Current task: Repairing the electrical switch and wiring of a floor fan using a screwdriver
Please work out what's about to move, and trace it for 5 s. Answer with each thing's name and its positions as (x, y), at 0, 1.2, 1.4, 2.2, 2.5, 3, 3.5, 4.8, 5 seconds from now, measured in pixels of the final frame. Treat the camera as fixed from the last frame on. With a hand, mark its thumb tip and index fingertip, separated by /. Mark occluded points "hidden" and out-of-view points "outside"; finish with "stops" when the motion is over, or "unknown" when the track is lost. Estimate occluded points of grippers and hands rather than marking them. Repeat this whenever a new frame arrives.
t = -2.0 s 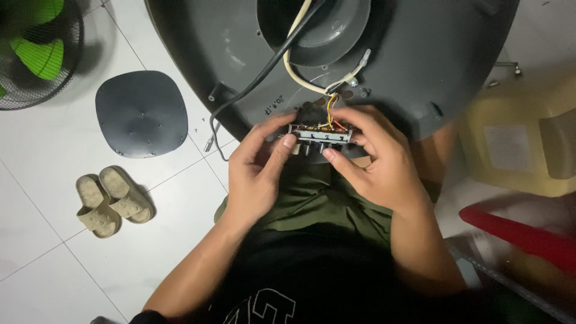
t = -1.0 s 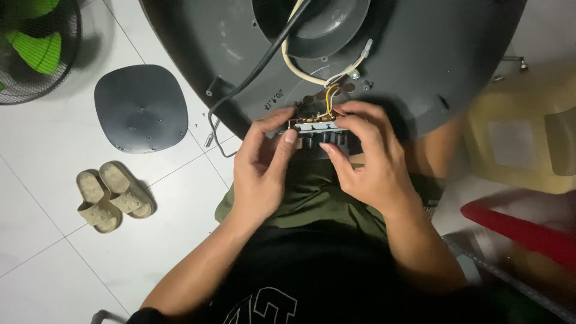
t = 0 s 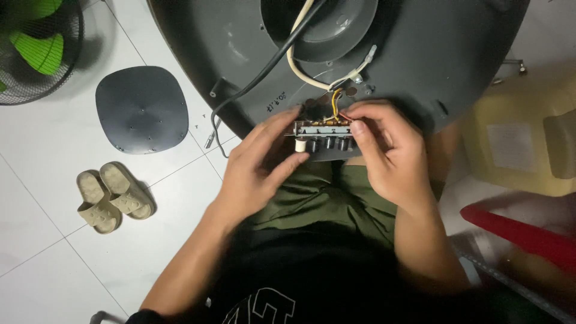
left hand: (308, 155)/(298, 109) (303, 149)/(291, 109) (305, 150)/(293, 111) (295, 148)/(288, 112) (299, 152)/(287, 112) (301, 153)/(289, 110) (298, 154)/(291, 108) (305, 152)/(295, 110) (303, 148)/(294, 107)
right hand: (351, 123)/(342, 116) (332, 151)/(349, 111) (328, 148)/(348, 111) (333, 153)/(349, 114) (337, 143)/(345, 109) (339, 137)/(349, 111) (332, 149)/(350, 111) stops

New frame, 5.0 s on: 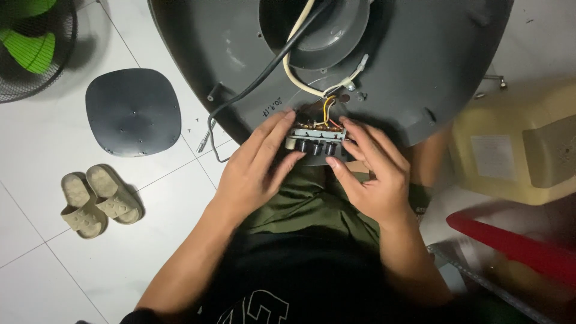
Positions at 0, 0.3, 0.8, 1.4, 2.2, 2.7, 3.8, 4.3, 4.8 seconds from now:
left hand: (301, 150)/(294, 110) (300, 149)/(292, 114) (308, 158)/(294, 110) (304, 161)/(293, 116) (293, 151)/(289, 114) (281, 139)/(284, 117) (285, 136)/(285, 116) (287, 137)/(290, 116) (285, 137)/(291, 118)

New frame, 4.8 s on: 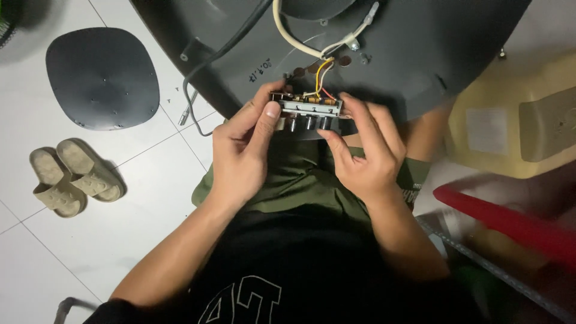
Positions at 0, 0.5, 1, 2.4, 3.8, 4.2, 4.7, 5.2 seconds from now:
left hand: (277, 109)/(283, 86) (278, 112)/(283, 84) (279, 111)/(280, 78) (279, 112)/(283, 82) (283, 113)/(286, 84) (281, 113)/(287, 86) (285, 116)/(286, 82) (292, 136)/(281, 83)
right hand: (321, 120)/(341, 96) (320, 131)/(352, 92) (325, 127)/(348, 93) (324, 129)/(347, 100) (317, 127)/(351, 90) (315, 124)/(350, 91) (318, 119)/(353, 84) (322, 134)/(350, 87)

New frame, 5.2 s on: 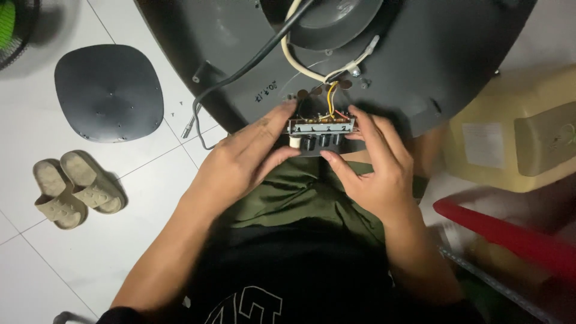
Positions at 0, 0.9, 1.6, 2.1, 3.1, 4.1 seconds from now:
left hand: (298, 154)/(288, 105) (306, 149)/(291, 103) (305, 145)/(293, 109) (306, 148)/(290, 107) (310, 146)/(289, 104) (287, 128)/(283, 115)
right hand: (326, 152)/(352, 109) (334, 148)/(351, 112) (332, 154)/(354, 112) (331, 153)/(354, 113) (355, 136)/(352, 116) (339, 143)/(362, 116)

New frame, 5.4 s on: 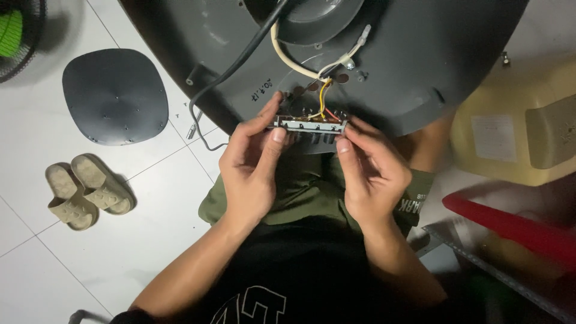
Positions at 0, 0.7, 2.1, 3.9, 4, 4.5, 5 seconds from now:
push-button fan switch assembly: (310, 125) (309, 121) (320, 124) hidden hidden hidden (247, 151)
screwdriver with black and orange handle: hidden hidden hidden (369, 37) (369, 37) (445, 46) (421, 227)
right hand: (340, 142)/(347, 133) (341, 139)/(349, 115) (349, 129)/(357, 120) (392, 134)/(393, 137) (393, 88)/(393, 91) (433, 78)/(435, 73) (507, 211)/(483, 191)

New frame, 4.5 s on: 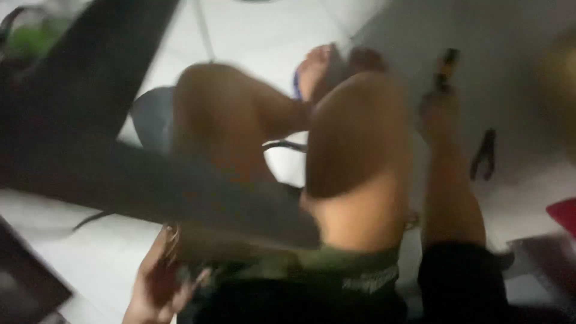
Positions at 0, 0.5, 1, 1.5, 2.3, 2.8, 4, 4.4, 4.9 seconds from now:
push-button fan switch assembly: hidden (257, 182) (277, 189) (279, 195) (278, 192) (280, 192) (295, 195) stops
screwdriver with black and orange handle: (444, 81) (479, 305) outside outside outside outside outside (311, 300) (305, 307)
left hand: (171, 268)/(178, 230) (243, 204)/(249, 166) (270, 209)/(265, 173) (277, 217)/(265, 178) (276, 214)/(268, 174) (277, 214)/(270, 173) (280, 204)/(282, 175) (282, 205)/(284, 176) (286, 206)/(285, 178)
right hand: (427, 107)/(429, 103) (529, 264)/(502, 240) (451, 246)/(408, 221) (432, 252)/(399, 225) (447, 253)/(404, 227) (440, 253)/(399, 231) (398, 235)/(375, 218) (402, 220)/(379, 208) (408, 235)/(381, 219)

